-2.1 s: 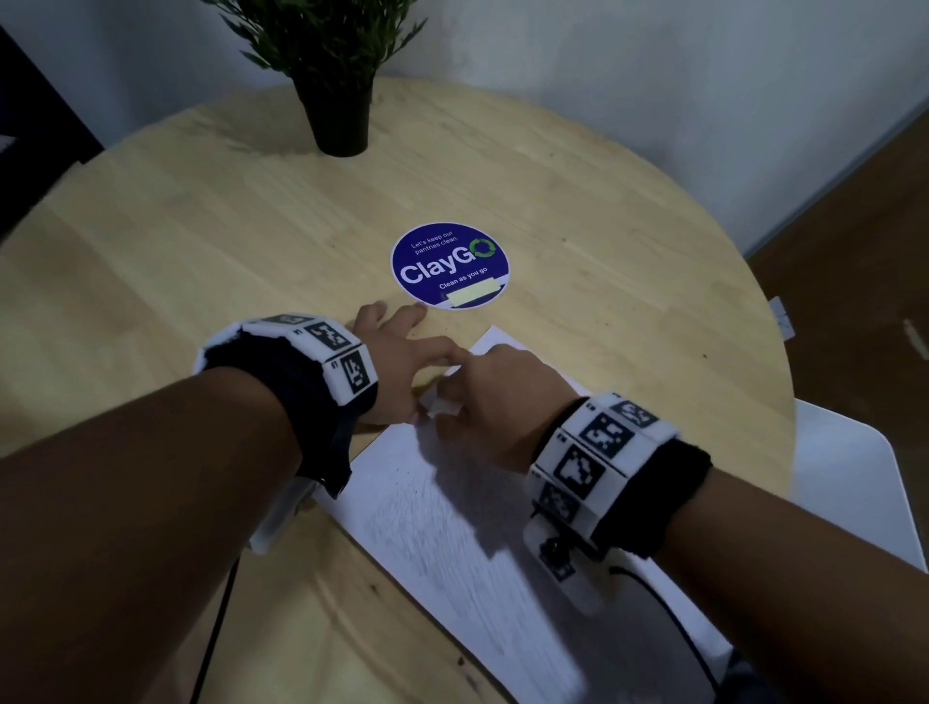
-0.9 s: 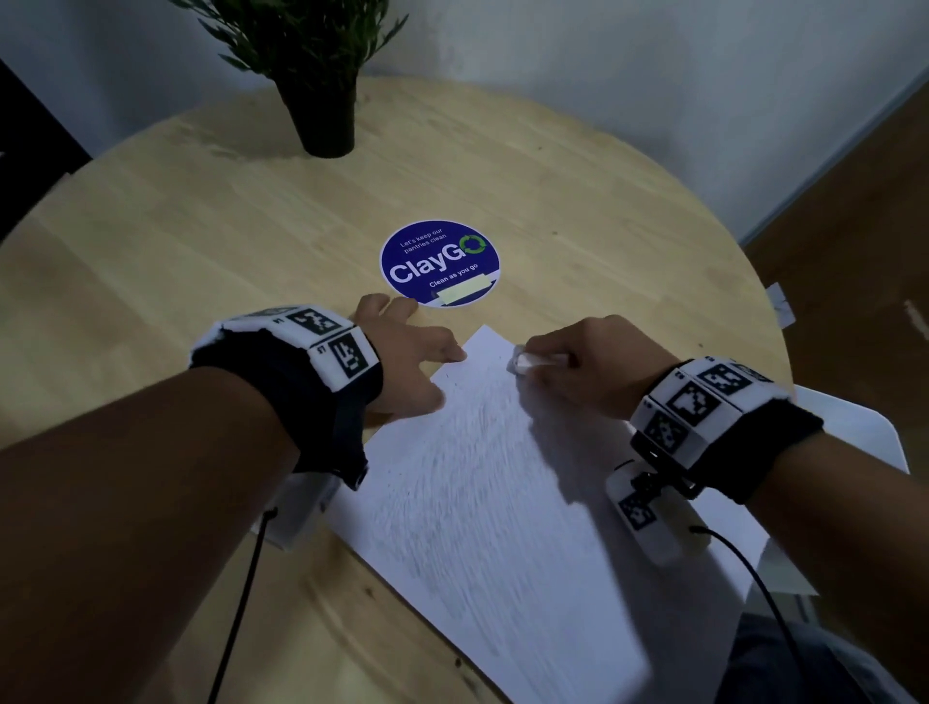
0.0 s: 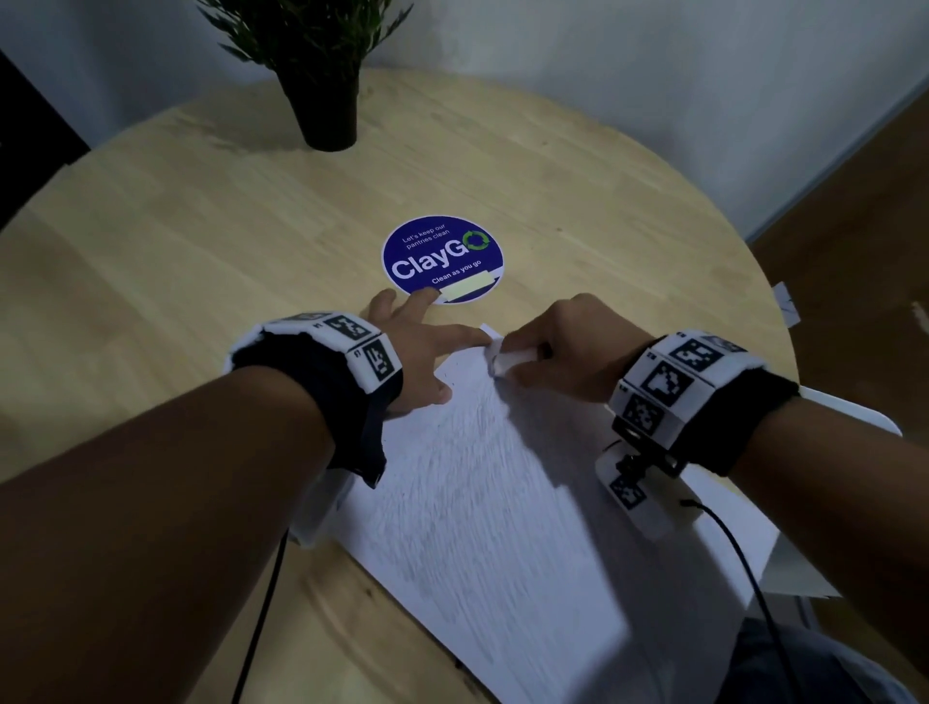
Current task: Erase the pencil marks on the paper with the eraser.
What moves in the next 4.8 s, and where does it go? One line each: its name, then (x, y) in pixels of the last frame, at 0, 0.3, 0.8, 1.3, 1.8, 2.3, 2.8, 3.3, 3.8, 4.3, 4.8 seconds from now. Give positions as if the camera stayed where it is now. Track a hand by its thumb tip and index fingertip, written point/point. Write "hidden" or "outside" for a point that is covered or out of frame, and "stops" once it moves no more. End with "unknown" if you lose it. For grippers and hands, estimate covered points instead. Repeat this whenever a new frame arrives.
small white eraser: (511, 359) (510, 349) (513, 347) (509, 353) (502, 358) (484, 368) (483, 363) (462, 361) (499, 352) (499, 369) (482, 380)
left hand: (446, 383)/(485, 326) (447, 384)/(485, 325) (447, 383)/(486, 324) (447, 384)/(483, 324) (447, 383)/(483, 322) (447, 389)/(485, 326) (425, 402)/(482, 325) stops
right hand: (502, 358)/(499, 359) (497, 350)/(488, 355) (502, 348)/(510, 357) (497, 350)/(516, 374) (489, 355)/(499, 367) (467, 370)/(468, 373) (470, 362)/(466, 365) (451, 363)/(461, 356) (486, 354)/(483, 357) (491, 372)/(501, 383) (474, 384)/(482, 390)

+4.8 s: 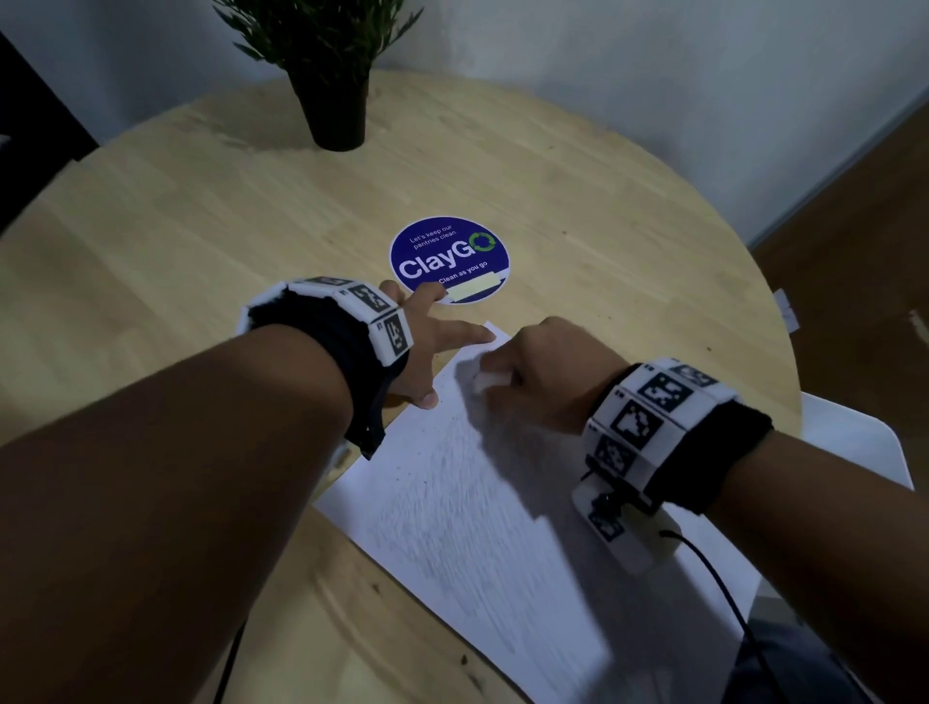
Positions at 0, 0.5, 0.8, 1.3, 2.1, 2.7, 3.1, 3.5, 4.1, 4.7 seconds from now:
small white eraser: (489, 380) (477, 401) (479, 395) (484, 393) (477, 402) (485, 380) (481, 394) (470, 405) (484, 388) (490, 377)
left hand: (431, 398)/(486, 327) (430, 400)/(485, 329) (430, 401)/(485, 328) (424, 398)/(473, 342) (416, 432)/(460, 361) stops
right hand: (481, 384)/(488, 390) (470, 402)/(469, 404) (472, 394)/(478, 398) (472, 398)/(460, 394) (465, 407)/(469, 411) (472, 380)/(488, 395) (470, 394)/(482, 403) (460, 406)/(470, 404) (472, 392)/(490, 407) (475, 380)/(495, 399)

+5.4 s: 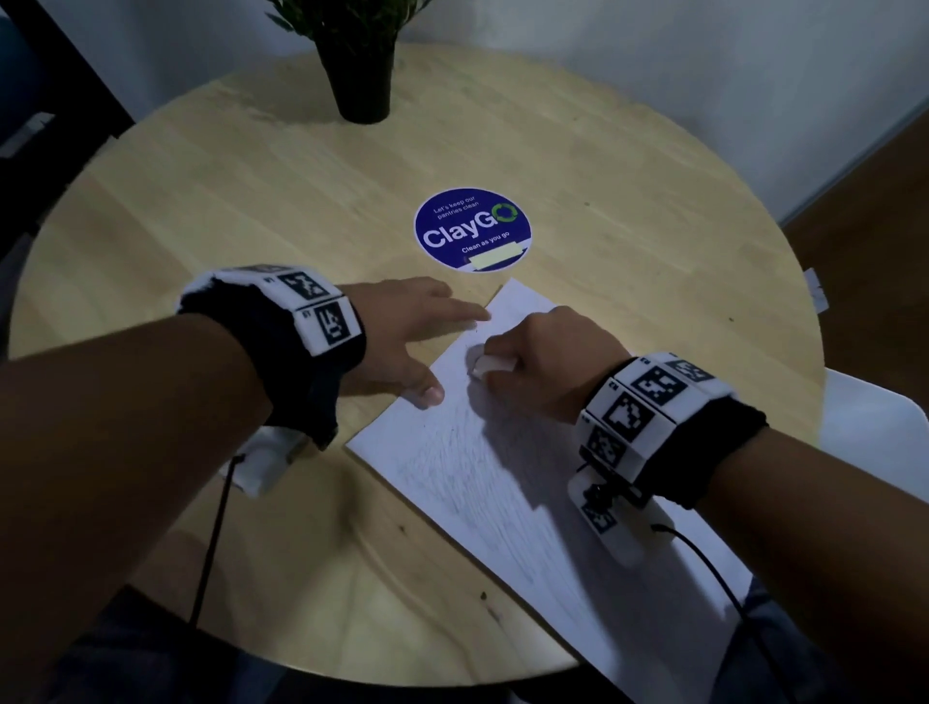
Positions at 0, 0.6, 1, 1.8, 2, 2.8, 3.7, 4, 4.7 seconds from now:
small white eraser: (491, 366) (489, 361) (501, 353) (488, 377) (479, 393) (464, 385) (457, 390) (448, 390) (438, 401)
left hand: (436, 396)/(483, 308) (411, 413)/(471, 326) (412, 415)/(472, 326) (412, 415)/(472, 327) (411, 415)/(471, 328) (413, 415)/(470, 328) (383, 448)/(470, 329) (383, 451)/(465, 334) (387, 448)/(473, 331)
right hand: (481, 363)/(491, 374) (481, 366)/(495, 386) (494, 352)/(508, 367) (479, 373)/(496, 385) (470, 394)/(482, 401) (451, 393)/(449, 386) (443, 386)/(446, 388) (440, 387)/(439, 382) (428, 409)/(418, 394)

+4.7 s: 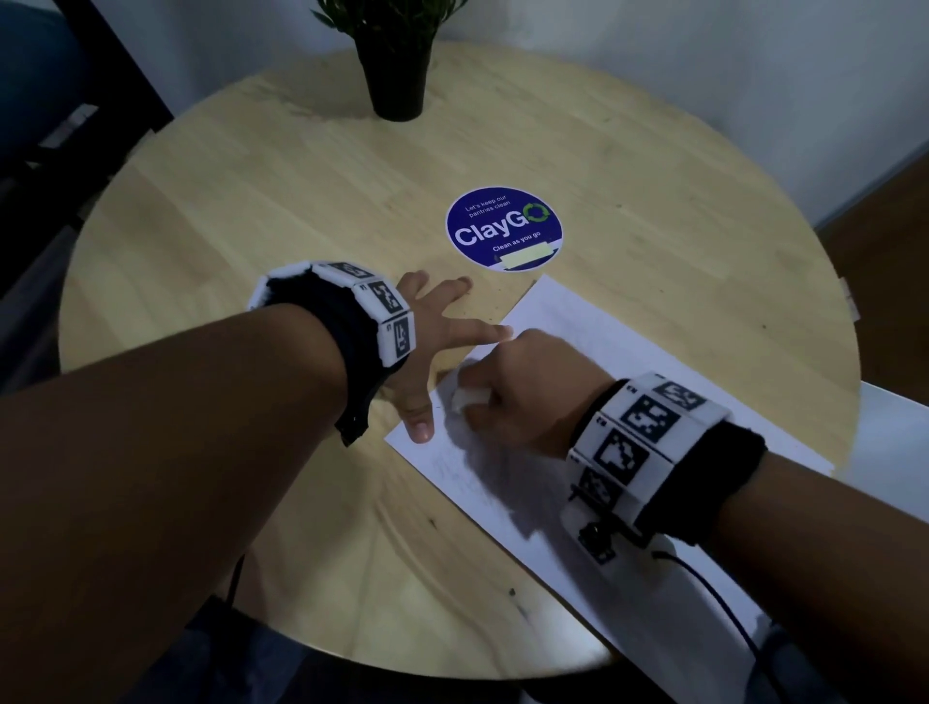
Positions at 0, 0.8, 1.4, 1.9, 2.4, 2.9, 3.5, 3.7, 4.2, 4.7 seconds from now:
small white eraser: (469, 398) (537, 329) (570, 344) (503, 377) (454, 380) (454, 367) (434, 385) (436, 386) (457, 376) (465, 368)
white paper sheet with pencil marks: (598, 460) (598, 460) (586, 478) (587, 457) stops
left hand: (416, 443)/(503, 330) (415, 441)/(502, 327) (417, 374)/(437, 342) (429, 451)/(437, 347) (440, 446)/(436, 342) stops
right hand: (460, 405)/(449, 390) (532, 335)/(562, 353) (566, 335)/(570, 343) (491, 382)/(489, 370) (431, 377)/(433, 384) (437, 367)/(449, 380) (422, 384)/(432, 391) (429, 390)/(451, 396) (446, 384)/(483, 394) (454, 380)/(485, 384)

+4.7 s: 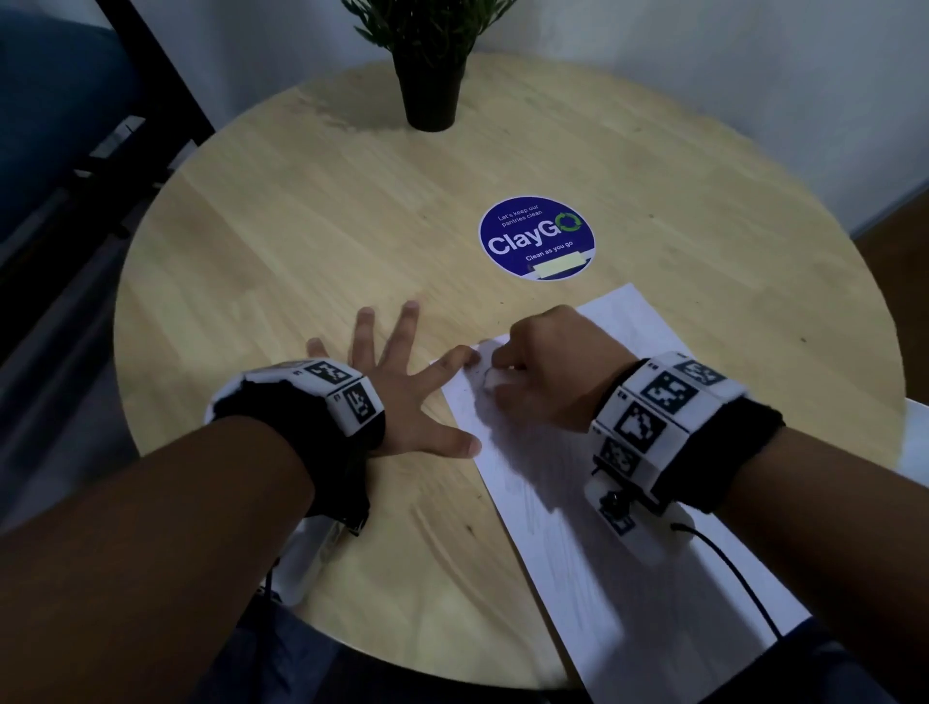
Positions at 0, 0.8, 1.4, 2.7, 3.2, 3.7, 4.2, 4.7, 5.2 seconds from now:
small white eraser: (502, 377) (471, 395) (504, 383) (492, 392) (474, 403) (466, 394) (490, 405) (513, 378) (497, 368)
right hand: (491, 388)/(522, 394) (454, 400)/(463, 396) (492, 389)/(521, 395) (480, 391)/(509, 394) (459, 407)/(472, 400) (457, 397)/(454, 392) (477, 406)/(507, 418) (499, 380)/(531, 392) (484, 370)/(505, 376)

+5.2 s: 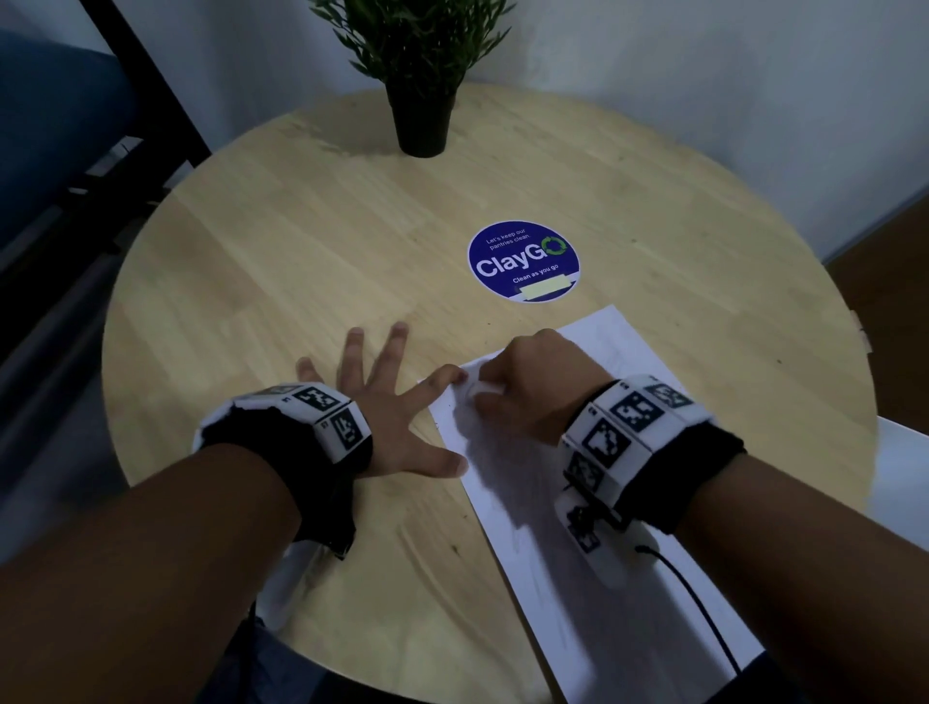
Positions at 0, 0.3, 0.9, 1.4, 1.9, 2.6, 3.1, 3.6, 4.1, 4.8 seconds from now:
small white eraser: (483, 388) (482, 386) (498, 408) (520, 389) (547, 387) (527, 404) (516, 415) (519, 412) (544, 393) (549, 379)
left hand: (466, 470)/(451, 368) (464, 470)/(452, 367) (465, 470)/(456, 370) (465, 470)/(456, 368) (478, 431)/(489, 368) (474, 441)/(502, 358) stops
right hand: (470, 390)/(491, 396) (470, 386)/(498, 396) (491, 408)/(513, 416) (513, 388)/(540, 400) (535, 390)/(529, 397) (521, 401)/(535, 408) (502, 413)/(529, 420) (509, 412)/(527, 418) (532, 396)/(545, 400) (539, 383)/(558, 389)

